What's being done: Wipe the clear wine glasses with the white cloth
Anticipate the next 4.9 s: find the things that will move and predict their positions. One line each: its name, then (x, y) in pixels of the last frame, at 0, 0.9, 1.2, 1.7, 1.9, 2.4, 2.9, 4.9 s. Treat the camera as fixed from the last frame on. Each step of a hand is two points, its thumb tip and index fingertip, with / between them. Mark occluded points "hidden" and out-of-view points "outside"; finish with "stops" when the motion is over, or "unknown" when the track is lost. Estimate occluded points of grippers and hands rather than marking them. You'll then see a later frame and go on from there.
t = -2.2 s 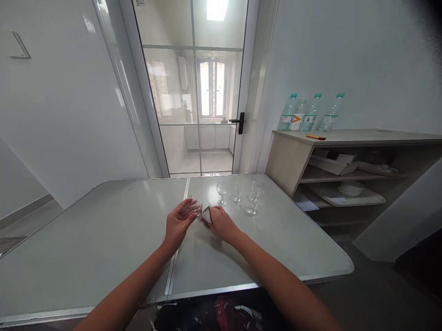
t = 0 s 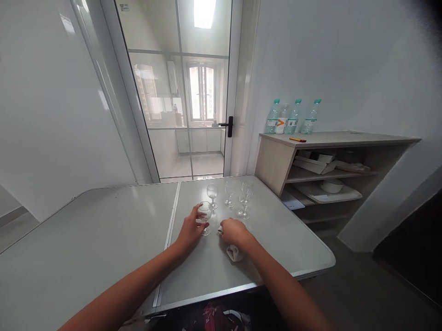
white cloth: (233, 250) (242, 256) (241, 256) (239, 256) (239, 256) (240, 257) (245, 256) (217, 202)
clear wine glass: (205, 217) (221, 210) (221, 210) (221, 210) (221, 210) (223, 207) (173, 202) (102, 230)
clear wine glass: (212, 195) (212, 195) (212, 195) (212, 195) (212, 195) (215, 201) (167, 199) (111, 213)
clear wine glass: (228, 193) (228, 193) (228, 193) (228, 193) (228, 193) (226, 199) (180, 195) (132, 207)
clear wine glass: (244, 202) (244, 202) (244, 202) (244, 202) (244, 202) (244, 202) (244, 202) (193, 215)
clear wine glass: (246, 192) (246, 192) (246, 192) (246, 192) (246, 192) (246, 192) (246, 192) (195, 205)
left hand: (209, 222)/(204, 205) (220, 195)/(223, 185) (225, 198)/(233, 185) (219, 194)/(229, 183) (221, 197)/(232, 185) (219, 196)/(222, 196) (170, 193)/(172, 193) (106, 231)/(109, 225)
right hand: (226, 238)/(224, 232) (233, 238)/(233, 241) (229, 237)/(233, 241) (231, 239)/(233, 241) (230, 239)/(233, 241) (229, 238)/(232, 242) (237, 236)/(230, 233) (198, 198)/(198, 194)

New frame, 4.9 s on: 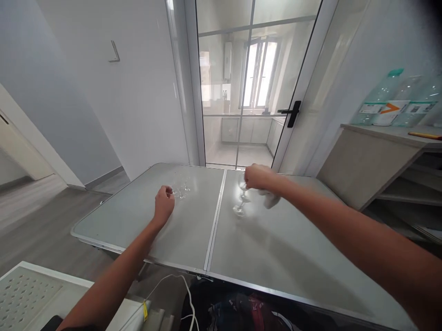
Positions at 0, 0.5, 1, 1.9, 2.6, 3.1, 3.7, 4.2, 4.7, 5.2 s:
white cloth: (270, 197) (219, 194) (220, 194) (229, 176) (244, 191) (242, 195) (261, 193) (254, 205) stops
clear wine glass: (170, 194) (174, 196) (177, 199) (179, 195) (173, 192) (174, 192) (233, 197) (246, 202) (244, 206) (248, 206)
clear wine glass: (240, 203) (205, 204) (203, 202) stops
clear wine glass: (243, 194) (209, 196) (208, 197) (204, 191) stops
left hand: (170, 196)/(173, 192) (177, 202)/(178, 197) (180, 201)/(179, 197) (185, 197)/(181, 193) (178, 195)/(175, 193) (178, 196)/(171, 190) (236, 212)/(236, 196) (246, 213)/(247, 202) (249, 214)/(246, 216) (251, 213)/(248, 214)
right hand: (248, 188)/(249, 184) (205, 193)/(204, 183) (199, 193)/(203, 184) (230, 172)/(225, 161) (252, 187)/(255, 189) (250, 212)/(248, 206) (270, 186)/(269, 192) (255, 204)/(251, 191) (260, 205)/(251, 191) (259, 199)/(252, 189)

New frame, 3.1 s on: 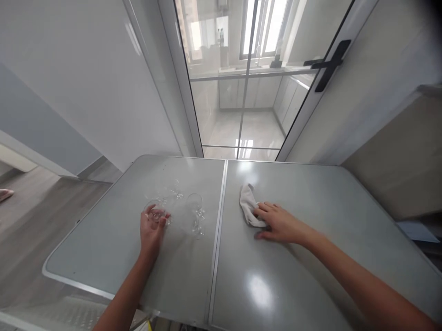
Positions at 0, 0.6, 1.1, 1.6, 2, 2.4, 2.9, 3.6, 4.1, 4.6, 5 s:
white cloth: (250, 206) (279, 214) (270, 232) (273, 243) (273, 236) (273, 237) (277, 248) (278, 222) (278, 236) (273, 224) (270, 221)
clear wine glass: (158, 214) (237, 243) (253, 229) (251, 240) (255, 236) (255, 234) (256, 247) (255, 222) (261, 236) (253, 213) (260, 229)
left hand: (165, 217)/(156, 206) (247, 261)/(244, 229) (257, 238)/(258, 220) (263, 251)/(257, 241) (266, 245)/(259, 236) (263, 249)/(257, 229) (261, 235)/(257, 253) (251, 230)/(255, 219) (255, 240)/(257, 236) (249, 220)/(245, 229) (255, 235)/(255, 237)
right hand: (261, 232)/(257, 222) (294, 207)/(290, 210) (273, 236)/(263, 208) (282, 245)/(266, 217) (279, 232)/(267, 210) (279, 236)/(267, 210) (286, 249)/(267, 232) (287, 220)/(280, 204) (272, 240)/(261, 234) (276, 229)/(263, 210) (268, 233)/(260, 230)

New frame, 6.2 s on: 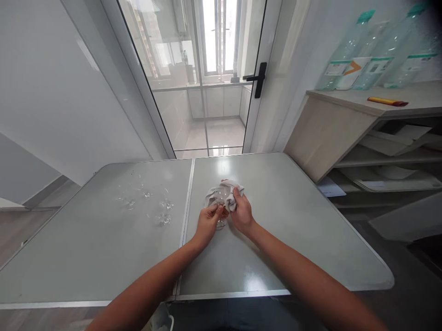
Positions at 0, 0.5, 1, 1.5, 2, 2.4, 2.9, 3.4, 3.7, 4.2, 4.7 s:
white cloth: (230, 195) (222, 199) (229, 207) (225, 215) (226, 218) (235, 230) (237, 190) (229, 206) (229, 207) (230, 206) (235, 206)
clear wine glass: (219, 201) (218, 204) (222, 205) (208, 203) (208, 202) (213, 205) (207, 197) (218, 207) stops
left hand: (222, 207)/(225, 216) (223, 208)/(223, 219) (220, 207)/(214, 213) (214, 205)/(208, 193) (215, 202)/(206, 193) (218, 209)/(210, 194) (212, 201)/(199, 190) (224, 214)/(213, 196) (223, 214)/(214, 197) (225, 215)/(219, 200) (225, 214)/(218, 196)
right hand: (233, 188)/(222, 184) (220, 204)/(218, 200) (222, 208)/(223, 205) (230, 197)/(223, 207) (221, 210)/(219, 205) (224, 218)/(223, 216) (239, 182)/(232, 186) (226, 200)/(228, 202) (227, 199)/(228, 202) (227, 200)/(230, 202) (227, 200)/(231, 199)

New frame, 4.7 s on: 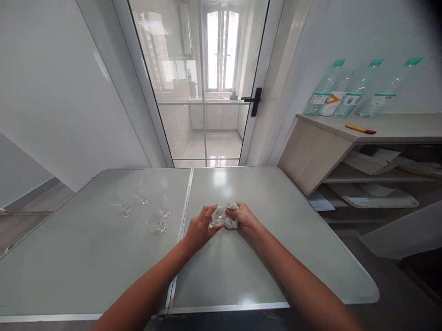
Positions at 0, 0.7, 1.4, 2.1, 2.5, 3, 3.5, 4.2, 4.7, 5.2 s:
white cloth: (231, 216) (219, 226) (217, 219) (216, 225) (226, 211) (236, 212) (218, 218) (218, 211) (217, 222) (219, 221)
clear wine glass: (218, 218) (211, 218) (207, 210) (205, 206) (226, 192) stops
clear wine glass: (159, 222) (159, 222) (159, 222) (159, 222) (159, 222) (161, 213) (195, 210) (208, 217) (208, 224) (212, 220)
left hand: (222, 224)/(216, 206) (214, 216)/(205, 199) (210, 210)/(205, 197) (212, 211)/(199, 193) (176, 218)/(173, 217) (172, 224)/(152, 215) (195, 218)/(190, 205) (206, 224)/(204, 209) (210, 231)/(210, 220) (208, 229)/(209, 217)
right hand: (224, 210)/(228, 209) (219, 223)/(212, 220) (216, 216)/(213, 214) (222, 230)/(208, 219) (230, 215)/(221, 205) (238, 211)/(230, 203) (225, 202)/(219, 205) (217, 217)/(215, 208) (219, 225)/(211, 206) (220, 209)/(215, 200)

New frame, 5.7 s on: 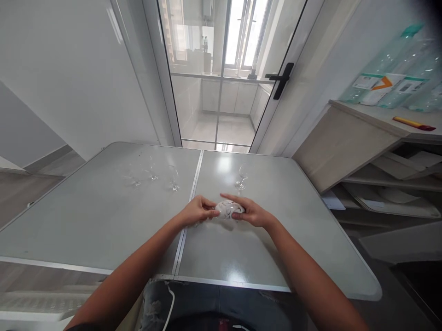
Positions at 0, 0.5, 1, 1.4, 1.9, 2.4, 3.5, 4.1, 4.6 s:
white cloth: (229, 210) (228, 216) (236, 193) (216, 207) (228, 200) (212, 194) (214, 199) (217, 213) (213, 225)
clear wine glass: (220, 211) (216, 217) (220, 200) (218, 210) (219, 192) (213, 202) (215, 195) (207, 198) (208, 199)
left hand: (220, 215)/(217, 217) (219, 213)/(210, 223) (216, 208)/(219, 196) (214, 213)/(214, 218) (214, 202)/(205, 205) (218, 208)/(211, 208) (216, 212)/(219, 210) (215, 201)/(209, 189) (217, 206)/(211, 192)
right hand: (233, 214)/(221, 197) (232, 223)/(218, 205) (248, 187)/(243, 177) (223, 215)/(214, 205) (232, 193)/(225, 195) (219, 207)/(209, 199) (215, 203)/(216, 195) (216, 211)/(217, 210) (214, 216)/(213, 217)

